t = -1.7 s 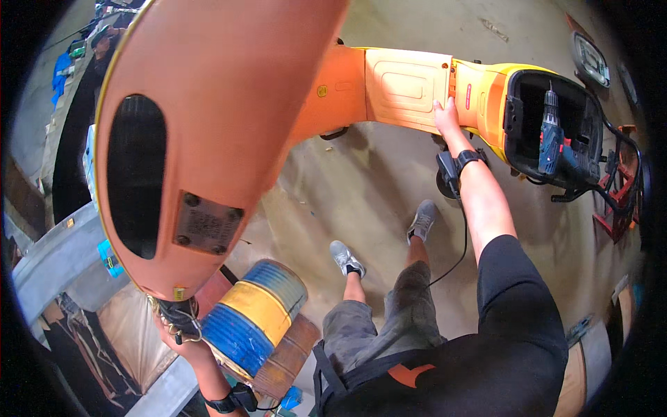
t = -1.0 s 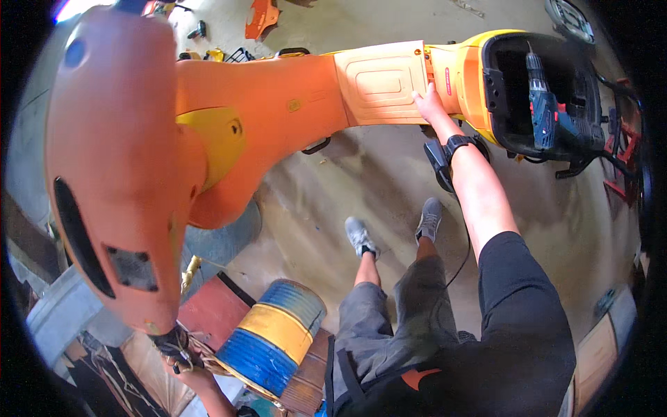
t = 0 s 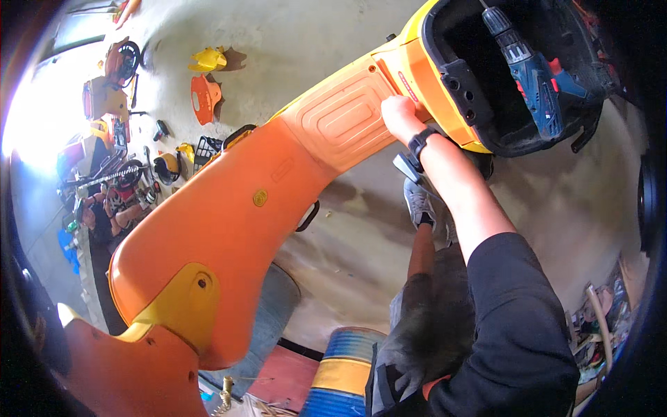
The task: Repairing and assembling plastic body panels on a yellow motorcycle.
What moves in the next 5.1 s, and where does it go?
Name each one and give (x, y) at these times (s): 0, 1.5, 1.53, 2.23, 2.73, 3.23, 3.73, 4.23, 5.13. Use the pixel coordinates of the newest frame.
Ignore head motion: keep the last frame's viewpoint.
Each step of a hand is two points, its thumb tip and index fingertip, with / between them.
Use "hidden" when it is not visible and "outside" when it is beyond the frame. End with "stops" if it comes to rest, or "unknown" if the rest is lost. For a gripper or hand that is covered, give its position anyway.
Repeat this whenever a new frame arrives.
yellow and orange scooter handlebar: (125, 375) hidden hidden hidden (114, 356) (159, 327) outside (130, 354) (144, 387)
left hand: (198, 400)/(195, 389) (200, 366)/(195, 357) (200, 366)/(196, 357) (198, 384)/(192, 374) (202, 394)/(194, 381) outside/(208, 407) outside (328, 370)/(334, 367) (219, 336)/(218, 323)
right hand: (394, 110)/(393, 111) (362, 83)/(372, 90) (358, 82)/(367, 87) (341, 55)/(357, 63) (393, 188)/(402, 190) (528, 244)/(534, 246) outside/(260, 384) (185, 360)/(190, 350) outside

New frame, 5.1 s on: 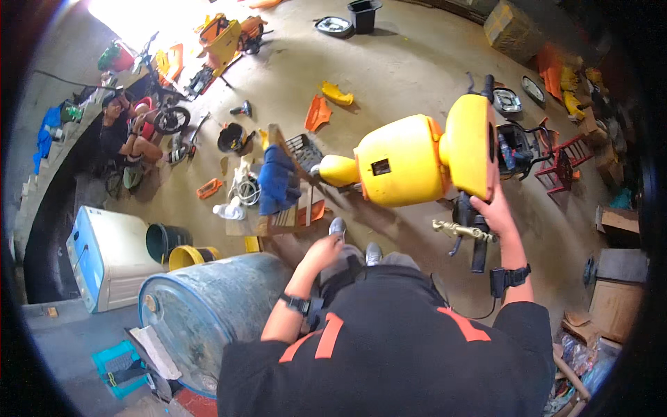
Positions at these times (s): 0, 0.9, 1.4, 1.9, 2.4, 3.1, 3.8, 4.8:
yellow and orange scooter handlebar: (472, 146) (476, 152) (468, 155) (483, 149) (483, 153) (489, 158) (490, 150) (496, 143)
yellow plastic front panel: (401, 162) (401, 162) (401, 162) (401, 162) (401, 162) (401, 162) (401, 162) (421, 171)
left hand: (342, 243)/(339, 235) (400, 158)/(400, 157) (474, 114)/(459, 114) (482, 105)/(464, 99) (478, 113)/(460, 104) (354, 170)/(355, 175) (345, 170)/(349, 176) (448, 130)/(448, 122)
right hand: (472, 198)/(490, 168) (461, 248)/(498, 244) (459, 263)/(486, 251) (498, 246)/(516, 226) (497, 248)/(517, 229) (519, 248)/(531, 223) (494, 133)/(502, 122) (505, 138)/(511, 133)

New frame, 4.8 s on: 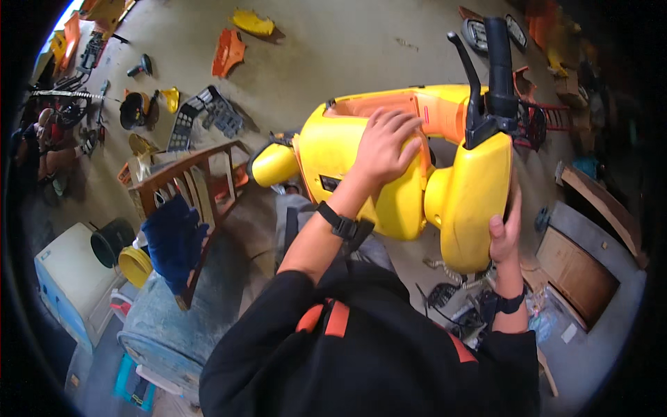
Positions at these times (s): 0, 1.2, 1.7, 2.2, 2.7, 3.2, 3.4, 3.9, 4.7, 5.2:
yellow and orange scooter handlebar: (479, 200) (467, 198) (465, 198) (462, 198) (462, 198) (464, 198) (468, 200) stops
yellow plastic front panel: (360, 177) (367, 184) (376, 187) (381, 190) (377, 200) (374, 198) (361, 188) (362, 183) (368, 183) (370, 181)
left hand: (410, 145)/(411, 127) (409, 124)/(399, 120) (408, 122)/(397, 120) (397, 125)/(387, 125) (406, 122)/(391, 125) (342, 134)/(335, 125) (312, 153)/(300, 146) (294, 152)/(306, 151) (258, 160)/(270, 159) (301, 150)/(297, 153)

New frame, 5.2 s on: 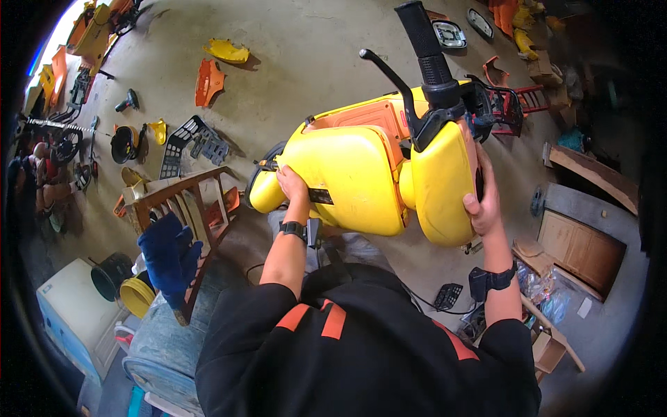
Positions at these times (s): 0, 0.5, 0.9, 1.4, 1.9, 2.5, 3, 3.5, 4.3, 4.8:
yellow and orange scooter handlebar: (451, 181) (450, 180) (441, 178) (437, 176) (444, 176) (445, 185) stops
yellow plastic front panel: (346, 177) (347, 178) (358, 189) (378, 200) (382, 217) (418, 245) (408, 238) (401, 235) (385, 224) (395, 225)
left hand: (283, 164)/(281, 168) (378, 137)/(369, 120) (386, 139)/(387, 128) (378, 134)/(368, 133) (378, 133)/(370, 133) (364, 124)/(364, 107) (347, 130)/(349, 112) (354, 123)/(357, 105) (347, 128)/(357, 109) (381, 246)/(405, 230)

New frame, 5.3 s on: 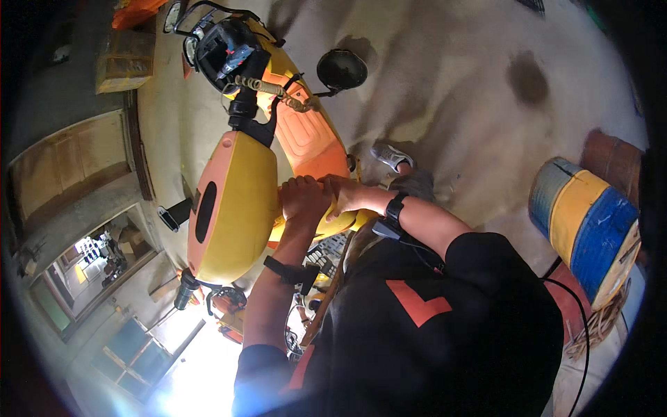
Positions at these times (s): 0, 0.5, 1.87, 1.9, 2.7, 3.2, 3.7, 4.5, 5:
yellow and orange scooter handlebar: (231, 206) (231, 206) (228, 205) (231, 207) (224, 226) (213, 246) (217, 261) (226, 288) (213, 293)
yellow plastic front panel: (313, 221) (316, 219) (296, 222) stops
left hand: (326, 182)/(305, 184) (333, 181)/(325, 181) (494, 233)/(496, 231) (502, 227)/(505, 224) (485, 212)/(485, 209) (524, 190)/(522, 184) (515, 180)/(513, 173) (508, 200)/(505, 193) (457, 219)/(461, 214)
right hand: (331, 220)/(316, 187) (351, 195)/(339, 175) (238, 97)/(250, 93) (242, 100)/(253, 94) (295, 116)/(314, 115) (293, 208)/(320, 213) (271, 238)/(302, 246) (265, 231)/(290, 234) (279, 215)/(300, 228)

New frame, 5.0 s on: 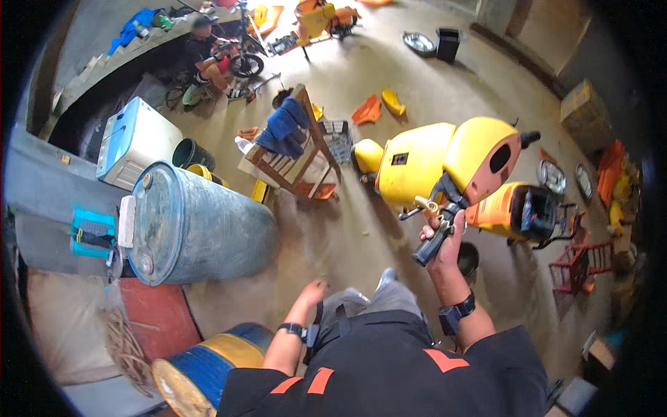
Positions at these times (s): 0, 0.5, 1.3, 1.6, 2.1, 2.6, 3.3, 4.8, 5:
yellow plastic front panel: (415, 164) (415, 164) (415, 164) (408, 189) (396, 182) (395, 176) (416, 175) (417, 176) (423, 174)
left hand: (324, 284)/(323, 287) (366, 254)/(365, 258) (385, 204)/(383, 203) (395, 208)/(391, 194) (397, 203)/(392, 190) (398, 201)/(392, 187) (396, 201)/(396, 187) (407, 197)/(394, 185) (408, 200)/(397, 188)
right hand: (464, 213)/(441, 209) (482, 228)/(453, 213) (407, 230)/(413, 222) (411, 211)/(416, 203) (410, 209)/(415, 198) (405, 208)/(415, 199) (408, 206)/(414, 196) (412, 207)/(415, 197) (412, 211)/(416, 202)

